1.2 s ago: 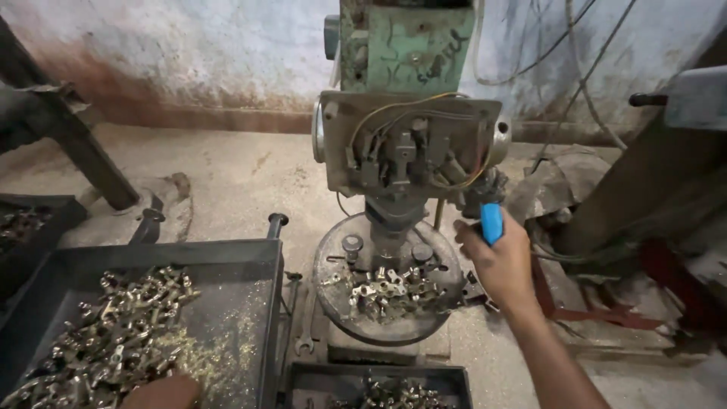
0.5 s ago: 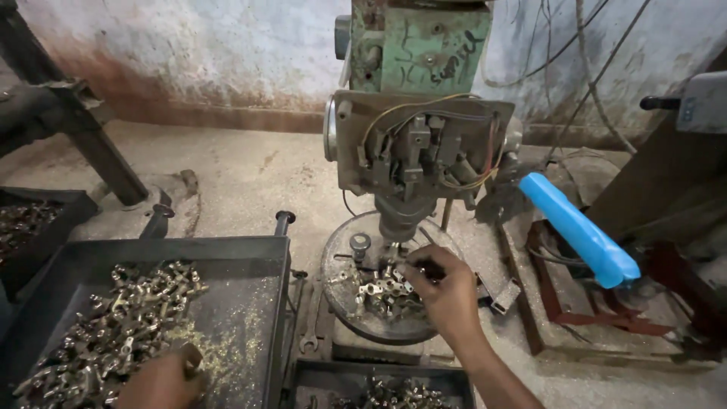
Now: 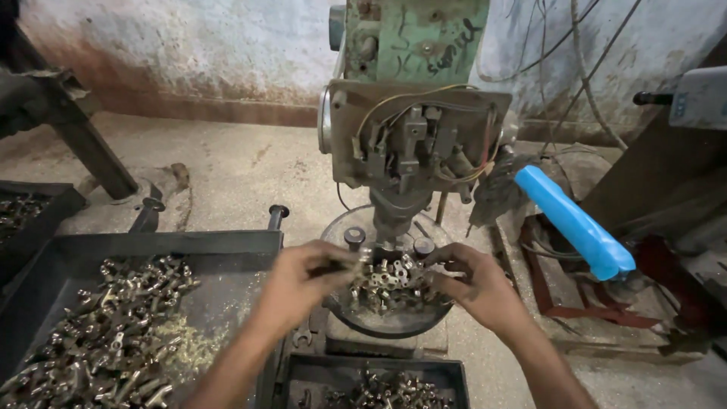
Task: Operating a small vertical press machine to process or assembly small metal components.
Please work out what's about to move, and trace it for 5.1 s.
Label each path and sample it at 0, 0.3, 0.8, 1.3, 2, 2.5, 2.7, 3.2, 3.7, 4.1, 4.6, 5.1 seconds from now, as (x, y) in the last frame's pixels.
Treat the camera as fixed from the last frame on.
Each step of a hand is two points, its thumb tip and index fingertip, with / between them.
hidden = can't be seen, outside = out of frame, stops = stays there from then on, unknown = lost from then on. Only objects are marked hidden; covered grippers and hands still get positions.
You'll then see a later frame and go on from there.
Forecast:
blue press lever handle: (574, 222) (574, 222) (501, 217) (490, 215) (569, 224) stops
bunch of small metal parts: (390, 283) (390, 283) (390, 283) (390, 283) (390, 283) (390, 283) (367, 284) (386, 290) (376, 371) hidden hidden hidden
small metal terminal: (361, 262) (384, 248) (385, 246) (385, 246) (384, 247) hidden hidden hidden hidden hidden hidden hidden
small metal terminal: hidden hidden hidden hidden (202, 325) (311, 243) (325, 249) hidden hidden hidden (344, 259) (382, 253)
left hand: (348, 279)/(354, 260) (378, 252)/(364, 247) (268, 300)/(261, 290) (165, 408)/(166, 401) (198, 315)/(198, 312) (316, 251)/(315, 237) (325, 255)/(329, 248) (355, 275)/(359, 271) (357, 325)/(367, 332) (361, 289)/(364, 285) (355, 273)/(354, 253) (378, 264)/(370, 259)
right hand: (429, 281)/(432, 266) (457, 253)/(457, 238) (485, 228)/(503, 208) (461, 224)/(461, 222) (397, 264)/(396, 252) (403, 294)/(410, 281) (413, 307)/(419, 266) (400, 339)/(400, 261) (416, 363)/(399, 327) (388, 325)/(382, 273) (421, 290)/(417, 280) (482, 242)/(480, 232)

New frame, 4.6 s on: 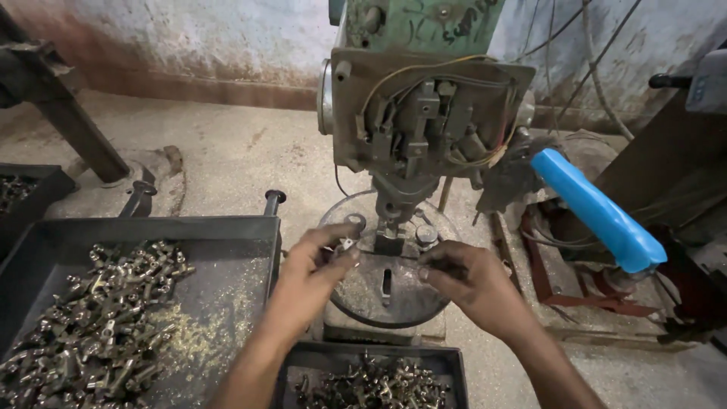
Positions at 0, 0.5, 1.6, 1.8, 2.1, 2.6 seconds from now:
blue press lever handle: (598, 209) (598, 209) (504, 206) (498, 200) (527, 236) (592, 211)
small metal terminal: (346, 244) (385, 239) (386, 234) (386, 234) (386, 234) (398, 235)
left hand: (358, 258)/(356, 238) (381, 250)/(373, 244) (212, 367)/(210, 355) unknown
right hand: (425, 276)/(421, 267) (489, 227)/(487, 217) (476, 209)/(481, 202) (473, 209)/(469, 208) (524, 201)/(471, 212) (400, 252)/(407, 242)

